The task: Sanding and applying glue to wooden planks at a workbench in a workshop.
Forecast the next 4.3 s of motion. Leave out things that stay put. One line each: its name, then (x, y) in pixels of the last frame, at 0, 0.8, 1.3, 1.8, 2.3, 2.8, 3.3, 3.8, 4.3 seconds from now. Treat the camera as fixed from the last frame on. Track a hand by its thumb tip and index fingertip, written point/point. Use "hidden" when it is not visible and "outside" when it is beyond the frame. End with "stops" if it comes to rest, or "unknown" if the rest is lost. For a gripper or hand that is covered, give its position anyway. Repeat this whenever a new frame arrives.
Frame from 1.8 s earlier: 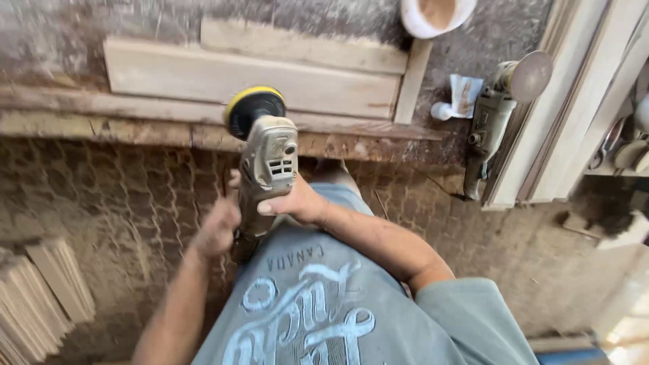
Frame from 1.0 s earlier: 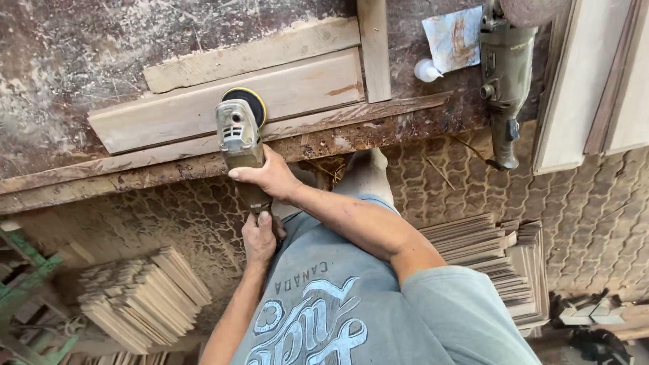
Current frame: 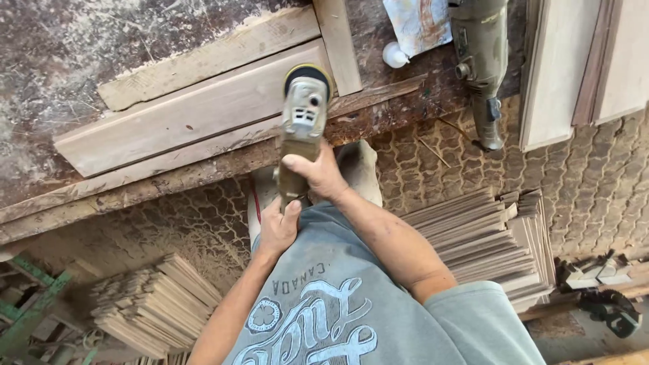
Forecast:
angle grinder with yellow pad: (301, 132) (281, 138) (211, 168) (125, 224) (300, 157) (115, 206) (245, 155) (216, 151) (103, 235)
left hand: (300, 199)/(299, 209) (281, 203)/(281, 210) (225, 226)/(231, 235) (155, 266)/(191, 277) (277, 216)/(284, 221) (150, 249)/(181, 263) (247, 219)/(250, 228) (228, 212)/(237, 220) (148, 272)/(187, 281)
right hand: (279, 164)/(288, 140) (255, 164)/(263, 148) (190, 198)/(196, 181) (106, 256)/(127, 228) (300, 165)/(300, 161) (93, 243)/(103, 213) (229, 180)/(238, 161) (207, 174)/(214, 158) (88, 277)/(112, 241)

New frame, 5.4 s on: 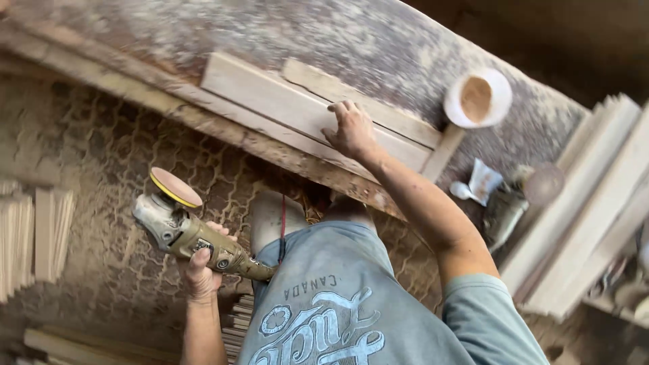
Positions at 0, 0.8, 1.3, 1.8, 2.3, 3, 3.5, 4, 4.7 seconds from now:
angle grinder with yellow pad: (193, 235) (125, 259) (189, 240) (214, 213) (215, 215) (212, 216) (214, 213) (217, 216) (100, 283)
pale wooden plank: (316, 114) (287, 89) (303, 104) (281, 110) (273, 115) (271, 118) (276, 117) (273, 113) (249, 101)
round sandpaper disc: (176, 185) hidden hidden hidden hidden hidden hidden hidden (45, 232)
left hand: (208, 250)/(200, 222) (138, 271)/(128, 247) (211, 252)/(180, 249) (223, 234)/(200, 228) (225, 236)/(203, 229) (221, 239)/(200, 230) (222, 238)/(201, 228) (226, 239)/(202, 228) (142, 269)/(97, 274)
right hand: (325, 132)/(330, 110) (314, 86)/(328, 88) (338, 105)/(357, 111) (286, 110)/(302, 73) (282, 111)/(294, 76) (281, 112)/(297, 75) (288, 110)/(300, 76) (285, 108)/(297, 72) (185, 327)/(147, 277)

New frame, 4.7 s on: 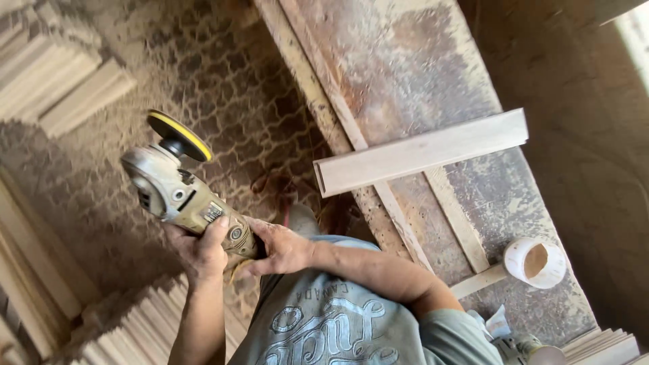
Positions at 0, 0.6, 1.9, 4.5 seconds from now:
angle grinder with yellow pad: (193, 203) (363, 135) (373, 221) hidden
pale wooden plank: (422, 152) (422, 152) outside hidden
round sandpaper disc: (182, 133) (394, 80) (416, 208) hidden
left hand: (239, 213)/(192, 193) (316, 123)/(361, 128) outside unknown
right hand: (243, 283)/(228, 221) (308, 240)/(316, 233) (316, 279)/(319, 275) outside

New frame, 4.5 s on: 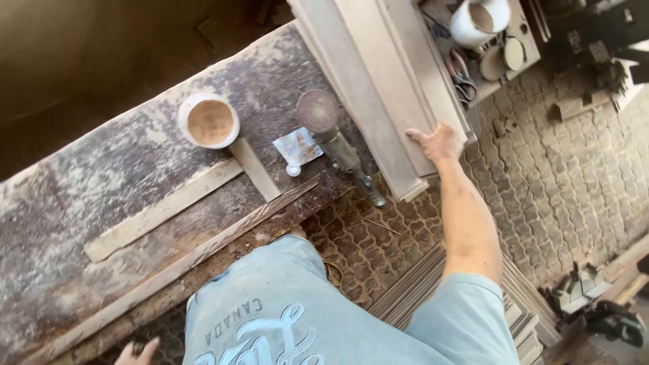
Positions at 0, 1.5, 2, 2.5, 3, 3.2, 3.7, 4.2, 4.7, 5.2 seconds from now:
pale wooden plank with small blemishes: (418, 71) (154, 301) (168, 299) (163, 311) (166, 305) (167, 306) (147, 294) stops
small white glue bottle: (293, 169) (293, 169) (293, 169) (293, 169) (293, 169) (293, 169) (289, 190) (255, 254) (152, 354) (172, 314)
right hand: (403, 132)/(430, 137) (204, 307)/(182, 269) (210, 312)/(204, 267) (195, 312)/(182, 282) (188, 311)/(177, 283) (240, 264)/(248, 243) (272, 203)/(279, 179) (253, 270)/(249, 252) (189, 352)/(159, 325) (263, 253)/(244, 210)

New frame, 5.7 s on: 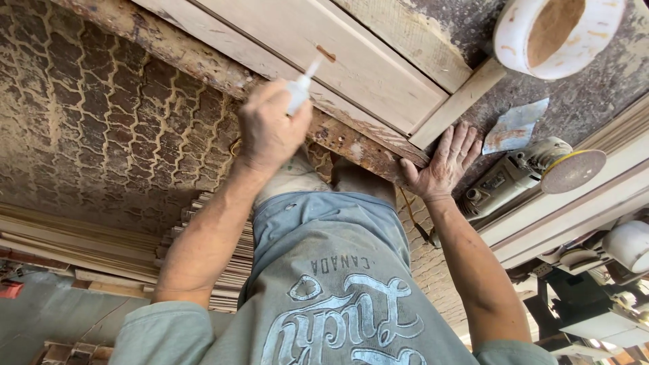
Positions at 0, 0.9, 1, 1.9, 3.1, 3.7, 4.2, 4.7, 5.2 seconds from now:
small white glue bottle: (296, 93) (431, 151) (435, 149) (390, 232) (474, 167) stops
round sandpaper disc: hidden hidden hidden hidden hidden outside (211, 124) (225, 147) (236, 165)
left hand: (301, 98)/(295, 108) (390, 142)/(378, 149) (394, 138)/(381, 145) (376, 195)/(378, 189) outside outside (70, 164)/(111, 118) (109, 171)/(136, 139) (104, 154)/(136, 130)
right hand: (394, 160)/(448, 125) (398, 162)/(449, 129) (398, 161)/(448, 128) (376, 185)/(390, 170) (345, 187)/(363, 175) (253, 175)/(276, 157) (136, 177)/(187, 169) (173, 178)/(206, 184) (225, 171)/(231, 192)

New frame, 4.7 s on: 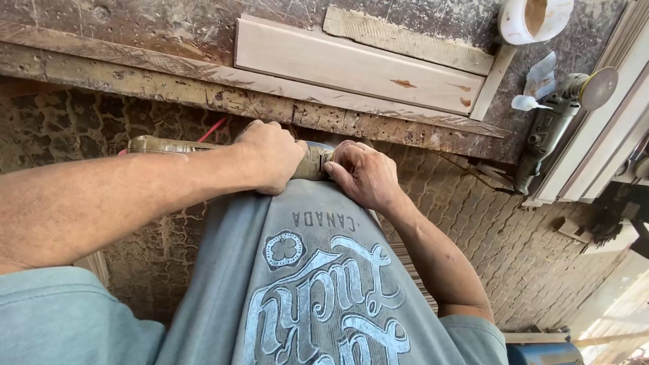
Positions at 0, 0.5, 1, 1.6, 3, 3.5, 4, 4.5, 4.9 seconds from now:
angle grinder with yellow pad: (253, 160) (243, 153) (266, 145) (308, 144) (293, 83) (263, 66) (270, 77) (174, 154) (201, 163)
round sandpaper disc: (347, 143) (349, 158) (476, 121) (428, 126) stops
left hand: (276, 175)/(283, 155) (271, 165)/(282, 149) (260, 171)/(255, 150) (280, 161)/(292, 150) (265, 136)/(257, 164) (252, 128)/(255, 163) (250, 142)/(245, 165) (168, 219)/(174, 240) (187, 223)/(188, 242)
right hand: (324, 166)/(340, 170) (353, 156)/(356, 172) (490, 133)/(483, 127) (317, 160)/(296, 107) (275, 89)/(287, 81) (245, 79)/(259, 75) (240, 84)/(255, 74) (152, 175)/(166, 159) (176, 182)/(190, 169)

